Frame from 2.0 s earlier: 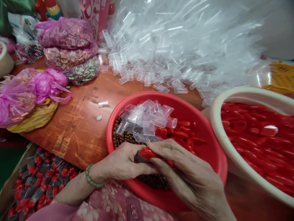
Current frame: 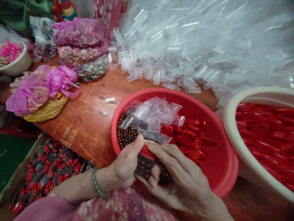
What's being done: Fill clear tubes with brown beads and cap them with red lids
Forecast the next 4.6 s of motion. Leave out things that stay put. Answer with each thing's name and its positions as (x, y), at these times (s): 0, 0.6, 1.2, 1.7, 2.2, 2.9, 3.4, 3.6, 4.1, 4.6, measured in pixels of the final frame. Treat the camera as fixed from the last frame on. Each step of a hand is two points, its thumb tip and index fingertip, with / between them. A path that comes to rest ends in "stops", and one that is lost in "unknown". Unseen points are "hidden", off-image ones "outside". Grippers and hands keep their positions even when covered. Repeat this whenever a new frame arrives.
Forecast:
clear plastic tube: (145, 166) (148, 164) (116, 170) hidden hidden hidden hidden hidden hidden hidden
red plastic lid: (148, 153) (152, 150) (117, 158) hidden hidden hidden hidden hidden hidden hidden
clear plastic tube: hidden hidden hidden hidden (138, 141) (150, 161) (178, 176) hidden hidden hidden
left hand: (143, 134)/(167, 153) (143, 138)/(165, 143) (114, 157)/(126, 144) (60, 168)/(56, 161) (117, 142)/(123, 135) (124, 147)/(127, 139) (125, 147)/(131, 141) (127, 145)/(133, 139) (128, 145)/(134, 138) (128, 144)/(132, 133)
right hand: (147, 168)/(146, 145) (141, 167)/(145, 138) (134, 169)/(130, 144) (128, 123)/(128, 127) (137, 142)/(133, 136) (154, 160)/(153, 163) (183, 176)/(179, 183) (196, 189)/(178, 188) (158, 179)/(149, 182) (131, 149)/(128, 150)

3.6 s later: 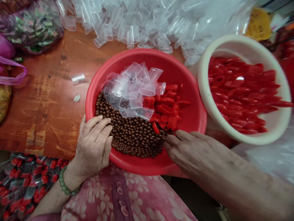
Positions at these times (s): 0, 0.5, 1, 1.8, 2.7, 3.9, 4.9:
clear plastic tube: hidden hidden hidden (118, 123) (117, 131) (112, 131) (135, 139)
left hand: (109, 137)/(115, 128) (110, 138)/(116, 127) (111, 136)/(113, 121) (109, 137)/(106, 111) (121, 136)/(124, 129) (122, 145)/(127, 139) (149, 145)/(149, 141)
right hand: (177, 155)/(161, 157) (145, 157)/(138, 162) (115, 135)/(112, 137) (121, 125)/(116, 121) (129, 140)/(127, 144) (157, 119)/(153, 116) (170, 131)/(162, 124)

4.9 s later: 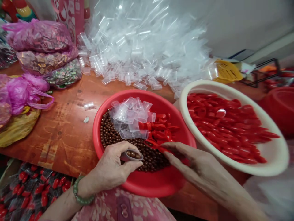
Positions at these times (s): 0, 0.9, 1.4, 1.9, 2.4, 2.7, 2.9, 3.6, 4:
clear plastic tube: (132, 156) (130, 151) (128, 150) (122, 149) (127, 150) (132, 155) (134, 157) (133, 158) (132, 155)
red plastic lid: (158, 146) (144, 145) (149, 161) (137, 157) (139, 162) (149, 149) (140, 152) (135, 149) (134, 147)
left hand: (142, 162)/(143, 158) (135, 154)/(136, 149) (140, 151)/(137, 146) (138, 148)/(132, 145) (141, 152)/(138, 150) (146, 159)/(144, 153) (146, 165)/(151, 159) (149, 162)/(143, 161) (146, 157)/(142, 163)
right hand: (163, 153)/(158, 147) (163, 157)/(152, 152) (157, 167)/(153, 163) (144, 162)/(141, 156) (145, 164)/(135, 156) (153, 152)/(151, 142) (144, 154)/(139, 151) (132, 164)/(132, 139) (130, 159)/(130, 137)

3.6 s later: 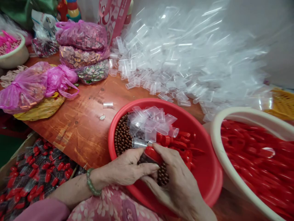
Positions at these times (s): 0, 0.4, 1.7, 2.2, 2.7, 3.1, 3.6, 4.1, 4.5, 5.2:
red plastic lid: (153, 153) (152, 151) (69, 167) hidden hidden hidden hidden hidden hidden hidden
clear plastic tube: hidden hidden hidden (138, 129) (143, 166) (139, 162) (133, 157) (138, 166) (133, 156) (124, 138)
left hand: (168, 168)/(157, 168) (167, 162)/(156, 169) (65, 160)/(74, 171) (42, 168)/(46, 164) (121, 147)/(126, 145) (116, 145)/(128, 140) (117, 144)/(127, 137) (117, 145)/(127, 138) (117, 145)/(126, 136) (118, 144)/(123, 126)
right hand: (144, 168)/(153, 143) (142, 163)/(151, 140) (137, 138)/(135, 131) (134, 130)/(134, 125) (144, 164)/(146, 175) (127, 152)/(121, 150) (138, 159)/(137, 157) (142, 164)/(134, 163) (131, 153)/(124, 145) (130, 139)/(133, 128)

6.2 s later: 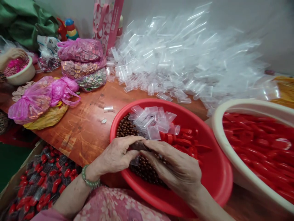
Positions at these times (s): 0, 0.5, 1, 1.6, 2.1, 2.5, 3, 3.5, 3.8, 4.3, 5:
clear plastic tube: (139, 146) (131, 139) (138, 142) (148, 146) (145, 146) (146, 152) (145, 156) (141, 148) (141, 147) (148, 152) (142, 147)
red plastic lid: hidden hidden hidden hidden (186, 156) (184, 161) (162, 154) (169, 144) (169, 134) (169, 142) (166, 152)
red plastic lid: hidden hidden hidden hidden hidden (196, 165) (174, 159) (171, 155) (169, 152) (164, 159) (173, 161)
left hand: (138, 152)/(150, 143) (142, 144)/(139, 143) (152, 152)/(149, 147) (161, 154)/(157, 147) (160, 155)/(155, 145) (166, 162)/(157, 153) (161, 171)/(153, 159) (154, 164)/(153, 150) (163, 163)/(152, 148) (173, 166)/(157, 150) (143, 148)/(151, 146)
right hand: (145, 152)/(141, 147) (148, 157)/(142, 153) (159, 158)/(158, 145) (177, 157)/(182, 162) (181, 151)/(182, 151) (182, 143)/(175, 135) (148, 165)/(158, 162) (168, 142)/(159, 142) (168, 128)/(166, 125) (168, 144)/(169, 141) (168, 156)/(162, 146)

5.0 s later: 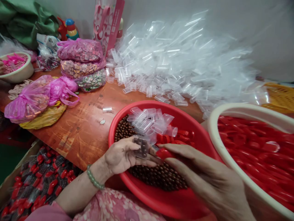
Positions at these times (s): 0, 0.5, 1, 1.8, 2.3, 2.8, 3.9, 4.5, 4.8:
clear plastic tube: (141, 149) (140, 147) (142, 149) (140, 148) (141, 151) (143, 159) hidden hidden hidden
red plastic lid: (164, 153) (160, 137) (145, 136) (142, 141) (144, 145) hidden (55, 161) hidden hidden
red plastic lid: (170, 163) (177, 164) hidden hidden hidden hidden hidden (169, 159) (169, 159)
clear plastic tube: hidden hidden hidden hidden hidden hidden (137, 166) (127, 143) (124, 139)
left hand: (141, 149)/(149, 147) (137, 138)/(154, 145) (153, 156)/(156, 151) (154, 154)/(152, 153) (157, 154)/(162, 150) (141, 145)/(148, 148) (59, 160)/(59, 156) (110, 148)/(114, 136) (117, 146)/(120, 133)
right hand: (166, 158)/(160, 148) (162, 139)/(162, 132) (148, 139)/(147, 133) (136, 160)/(141, 135) (139, 156)/(140, 137) (137, 162)/(138, 141) (139, 163)/(139, 169) (127, 145)/(123, 141) (129, 141)/(127, 139)

